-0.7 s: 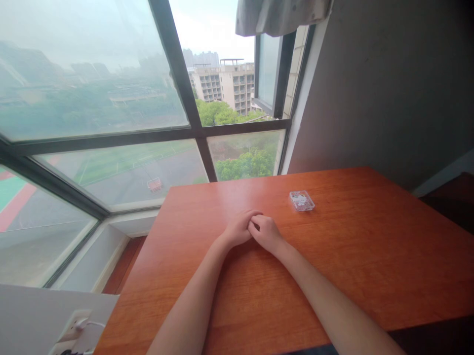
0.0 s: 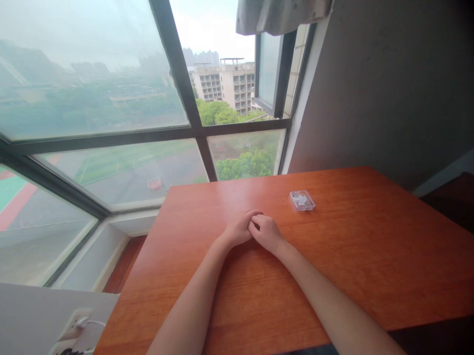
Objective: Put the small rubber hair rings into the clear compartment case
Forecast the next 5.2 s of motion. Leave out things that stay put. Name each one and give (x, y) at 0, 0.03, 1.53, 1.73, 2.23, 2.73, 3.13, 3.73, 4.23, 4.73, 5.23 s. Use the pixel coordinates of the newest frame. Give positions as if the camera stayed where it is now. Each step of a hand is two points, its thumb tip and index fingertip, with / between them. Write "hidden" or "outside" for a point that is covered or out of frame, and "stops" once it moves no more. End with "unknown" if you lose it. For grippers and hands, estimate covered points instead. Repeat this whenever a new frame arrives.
clear plastic compartment case: (302, 202) (302, 202) (302, 202) (302, 202) (302, 202) (302, 202) (302, 202) (302, 202) (299, 200) (261, 213) (258, 213)
clear case lid with white label: (302, 198) (302, 198) (302, 198) (302, 198) (302, 198) (302, 198) (302, 198) (302, 198) (299, 197) (261, 210) (259, 211)
left hand: (253, 229)/(264, 215) (253, 229)/(264, 215) (254, 228)/(265, 216) (253, 229)/(265, 216) (253, 229)/(264, 216) (253, 228)/(264, 216) (253, 228)/(264, 216) (254, 227)/(263, 219) (256, 224)/(263, 220) (261, 229)/(259, 204) (255, 223)/(254, 201)
right hand: (251, 222)/(252, 230) (251, 222)/(252, 230) (250, 222)/(251, 230) (251, 222)/(252, 230) (251, 222)/(252, 230) (250, 222)/(251, 230) (250, 222)/(251, 230) (254, 221)/(252, 227) (295, 199)/(304, 194) (261, 218)/(264, 209) (257, 219)/(259, 206)

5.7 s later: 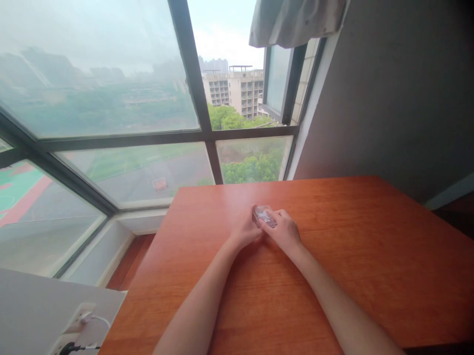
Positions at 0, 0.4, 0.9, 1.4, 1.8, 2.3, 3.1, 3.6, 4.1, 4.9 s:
clear plastic compartment case: (264, 217) (245, 216) (219, 214) (221, 216) (222, 211) (232, 207) stops
clear case lid with white label: (265, 215) (269, 215) (264, 214) (262, 214) (262, 214) (263, 213) (261, 216) (254, 212) stops
bunch of small colored rubber hair rings: hidden hidden (219, 216) (229, 228) (229, 228) (229, 228) (229, 228) (229, 228) (235, 221) (227, 225)
right hand: (262, 221)/(265, 211) (265, 217)/(266, 208) (260, 218)/(260, 212) (259, 219)/(261, 212) (259, 220)/(261, 212) (260, 218)/(262, 211) (267, 215)/(265, 216) (264, 224)/(259, 222) (264, 225)/(259, 223) (271, 221)/(267, 224)

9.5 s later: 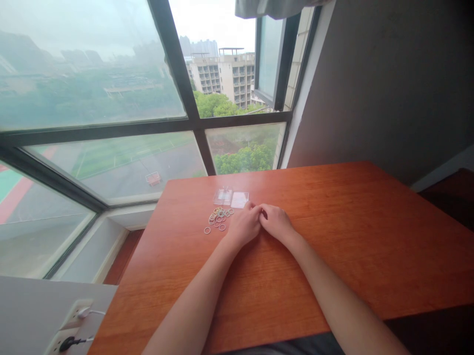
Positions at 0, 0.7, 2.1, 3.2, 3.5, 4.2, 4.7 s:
clear plastic compartment case: (223, 197) (223, 197) (223, 197) (254, 203) stops
clear case lid with white label: (240, 199) (240, 199) (240, 199) (272, 205) (266, 208) stops
bunch of small colored rubber hair rings: (218, 217) (218, 217) (218, 217) (234, 226) (237, 229) (248, 229) (253, 230)
left hand: (258, 218)/(262, 213) (258, 218)/(263, 213) (244, 210)/(248, 210) (252, 211)/(252, 204) (239, 213)/(239, 210) (240, 240)/(238, 229) (242, 228)/(249, 228)
right hand: (260, 213)/(258, 213) (261, 213)/(257, 213) (258, 214)/(257, 214) (277, 205)/(278, 197) (278, 206)/(278, 199) (273, 208)/(270, 201) (273, 208)/(269, 202)

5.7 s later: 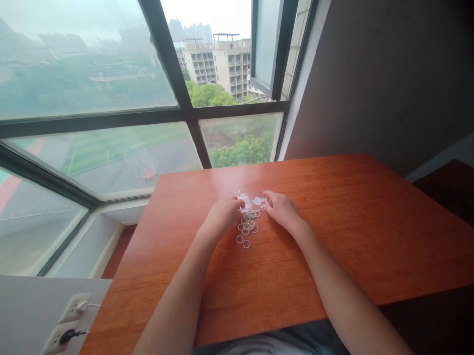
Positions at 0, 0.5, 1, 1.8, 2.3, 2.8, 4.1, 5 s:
left hand: (239, 211)/(243, 212) (245, 248)/(245, 235) (236, 227)/(240, 228) (245, 229)/(249, 230) (239, 216)/(243, 218) (231, 199)/(230, 194) stops
right hand: (268, 202)/(264, 195) (256, 220)/(251, 216) (261, 222)/(259, 218) (252, 223)/(251, 221) (259, 214)/(258, 215) (258, 220)/(254, 221) (253, 225)/(256, 227) (256, 218)/(255, 221)

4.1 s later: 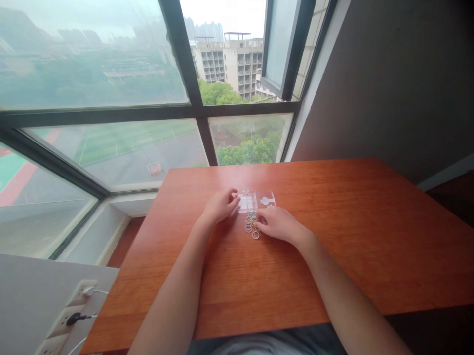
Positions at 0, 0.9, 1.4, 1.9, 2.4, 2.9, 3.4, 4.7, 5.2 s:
single small rubber hair ring: hidden (257, 214) (260, 199) (259, 198) (258, 200) (236, 190) hidden hidden hidden
left hand: (238, 199)/(238, 194) (238, 199)/(238, 194) (239, 198)/(238, 194) (256, 201)/(259, 197) (254, 203)/(256, 203) (234, 190)/(234, 192) (238, 193)/(239, 192) (238, 195)/(241, 194) (239, 197)/(243, 195)
right hand: (258, 224)/(261, 226) (261, 217)/(260, 220) (263, 201)/(262, 202) (262, 202)/(261, 201) (263, 202)/(261, 201) (264, 201)/(262, 201) (261, 200)/(259, 201) (260, 219)/(258, 220) (259, 216)/(259, 218)

